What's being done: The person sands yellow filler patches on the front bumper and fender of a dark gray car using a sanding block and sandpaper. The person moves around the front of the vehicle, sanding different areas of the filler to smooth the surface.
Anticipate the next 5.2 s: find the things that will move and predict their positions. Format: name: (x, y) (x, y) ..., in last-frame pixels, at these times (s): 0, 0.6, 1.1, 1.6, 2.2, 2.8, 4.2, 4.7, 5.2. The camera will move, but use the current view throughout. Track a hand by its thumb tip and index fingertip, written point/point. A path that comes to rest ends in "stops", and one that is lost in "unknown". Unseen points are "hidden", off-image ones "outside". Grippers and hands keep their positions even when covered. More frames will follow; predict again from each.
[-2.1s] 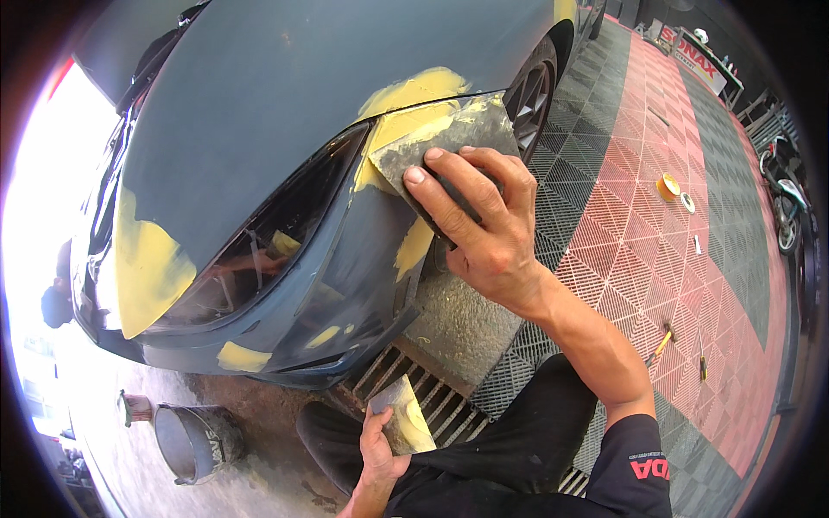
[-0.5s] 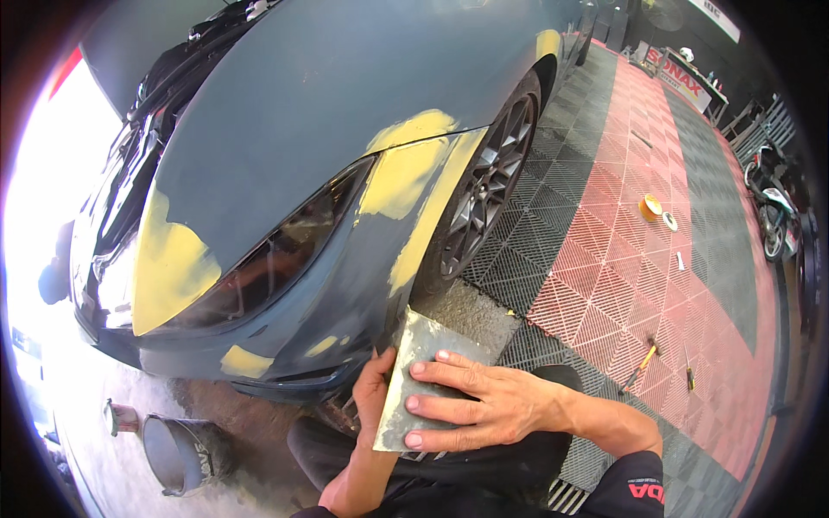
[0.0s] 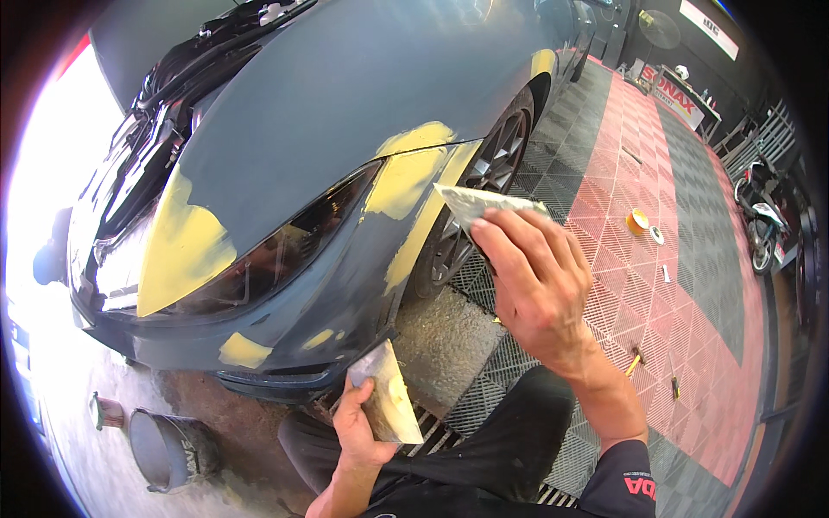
wide metal filler spreader: (490, 211) (459, 179) (454, 175) (472, 174) (505, 317) (532, 336) (442, 183) stops
metal spreader with yellow filler: (385, 394) (399, 406) (402, 410) (402, 410) (409, 365) (486, 272) (362, 422) (364, 425) (365, 428)
left hand: (359, 377)/(368, 355) (384, 397)/(389, 370) (387, 398)/(392, 374) (388, 400)/(393, 374) (389, 349)/(398, 315) (477, 255)/(471, 236) (352, 417)/(346, 401) (353, 420)/(348, 405) (355, 424)/(350, 409)
right hand: (489, 254)/(482, 224) (467, 223)/(437, 190) (449, 220)/(433, 186) (458, 217)/(450, 183) (503, 326)/(514, 301) (528, 382)/(514, 374) (425, 217)/(431, 176) (432, 211)/(427, 175) (440, 214)/(433, 173)

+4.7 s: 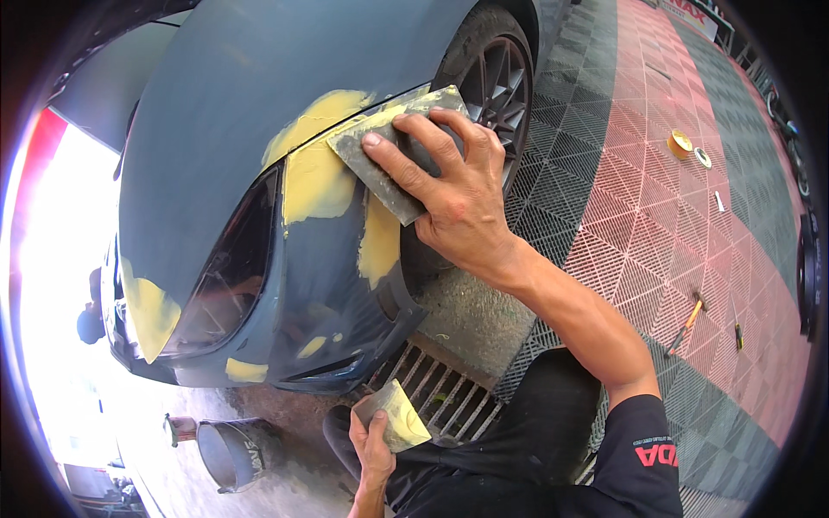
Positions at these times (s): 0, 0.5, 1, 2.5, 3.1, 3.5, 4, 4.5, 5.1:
wide metal filler spreader: (396, 149) (401, 149) (385, 150) (385, 178) (384, 155) (387, 185) (392, 148) (381, 169) (379, 217)
left hand: (380, 412)/(375, 397) (383, 415)/(378, 400) (387, 415)/(382, 401) (390, 414)/(387, 400) (393, 412)/(390, 400) (393, 412)/(391, 399) stops
right hand: (396, 186)/(366, 151) (408, 187)/(371, 147) (391, 192)/(354, 150) (399, 216)/(354, 189) (389, 195)/(353, 149) (393, 230)/(355, 198) (390, 192)/(360, 153) (400, 209)/(347, 162) (400, 253)/(347, 216)

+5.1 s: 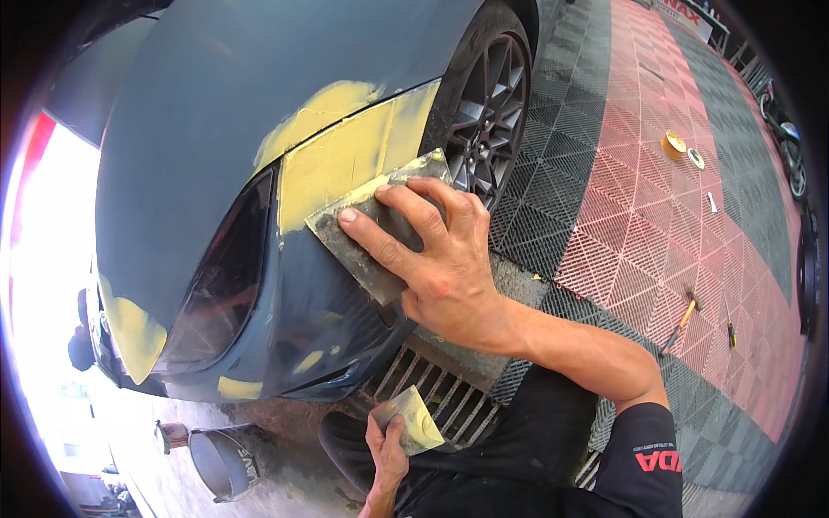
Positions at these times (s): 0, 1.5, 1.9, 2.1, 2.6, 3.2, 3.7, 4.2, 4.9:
wide metal filler spreader: (380, 223) (399, 142) (388, 168) (389, 185) (407, 264) (465, 171) (436, 129) (439, 238) (470, 193)
metal spreader with yellow filler: (407, 421) (397, 410) (397, 411) (396, 411) (397, 388) (379, 383) (413, 407) (409, 397) (387, 402)
left hand: (396, 417)/(394, 405) (376, 405)/(373, 375) (379, 404)/(377, 376) (378, 406)/(378, 378) (377, 384)/(373, 349) (348, 370)/(356, 353) (397, 401)/(396, 376) (390, 390)/(390, 363) (364, 393)/(368, 358)
right hand: (402, 261)/(346, 223) (382, 192)/(357, 154) (376, 217)/(347, 176) (379, 235)/(347, 199) (412, 318)/(372, 292) (471, 216)/(440, 177) (435, 168)/(403, 131) (447, 282)/(414, 261) (505, 240)/(492, 203)

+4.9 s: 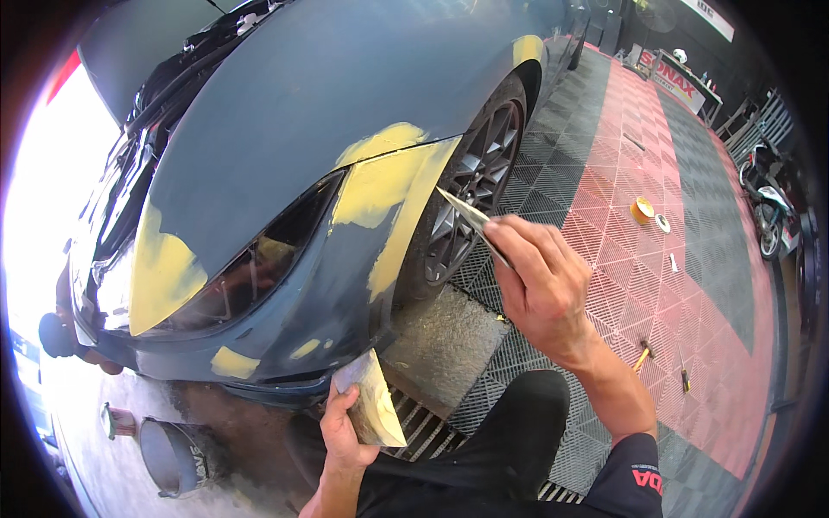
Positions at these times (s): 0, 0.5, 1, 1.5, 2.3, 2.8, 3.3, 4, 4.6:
wide metal filler spreader: (477, 223) (416, 194) (411, 188) (438, 177) (526, 320) (532, 307) (535, 322) (514, 309) (509, 285)
metal spreader with yellow filler: (369, 399) (381, 412) (384, 416) (388, 415) (473, 375) (508, 304) (515, 285) (461, 343) (450, 364)
left hand: (350, 387)/(356, 358) (366, 405)/(367, 379) (369, 407)/(372, 382) (373, 408)/(375, 384) (454, 357)/(465, 333) (498, 295)/(503, 283) (508, 271)/(509, 260) (453, 326)/(455, 306) (441, 352)/(439, 335)
right hand: (495, 262)/(493, 230) (451, 230)/(427, 194) (444, 219)/(421, 186) (467, 208)/(447, 174) (519, 298)/(523, 286) (536, 326)/(517, 316) (539, 358)/(528, 358) (519, 338)/(502, 324) (517, 308)/(505, 286)

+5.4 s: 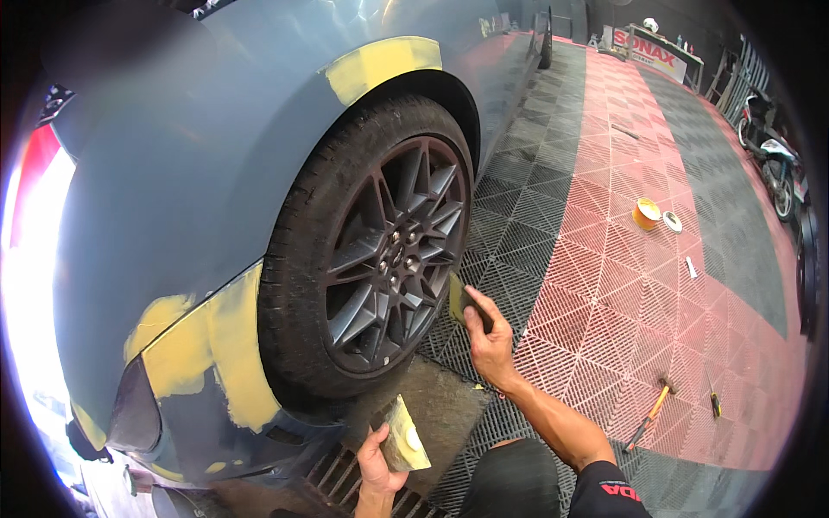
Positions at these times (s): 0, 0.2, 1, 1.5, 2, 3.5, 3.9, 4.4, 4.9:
wide metal filler spreader: (466, 303) (474, 264) hidden hidden hidden hidden hidden hidden hidden
right hand: (466, 311)/(464, 290) (478, 261)/(481, 245) unknown

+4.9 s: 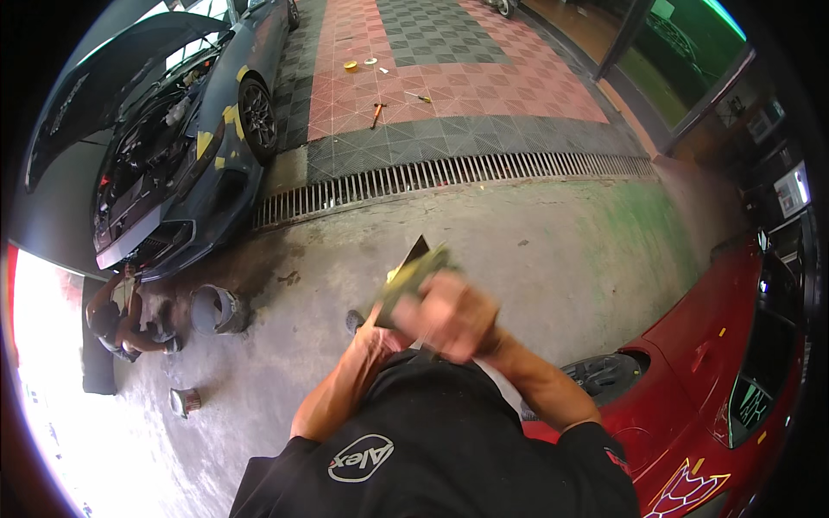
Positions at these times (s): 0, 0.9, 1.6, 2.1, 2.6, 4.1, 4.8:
wide metal filler spreader: (414, 287) (443, 197) (375, 128) (380, 83) (360, 119) (324, 100) (347, 101)
metal spreader with yellow filler: (411, 255) (405, 204) (366, 120) (368, 107) (332, 126) (277, 154) (262, 164)
left hand: (422, 256)/(436, 278) (385, 196)/(378, 189) (360, 117)/(368, 112) (355, 98)/(363, 101) (324, 123)/(322, 123) (268, 154)/(273, 156) (253, 161)/(256, 165)
right hand: (427, 308)/(420, 293) (448, 194)/(439, 184) (376, 137)/(372, 115) (374, 64)/(375, 80) (359, 112)/(359, 115) (322, 87)/(325, 93) (348, 85)/(352, 93)

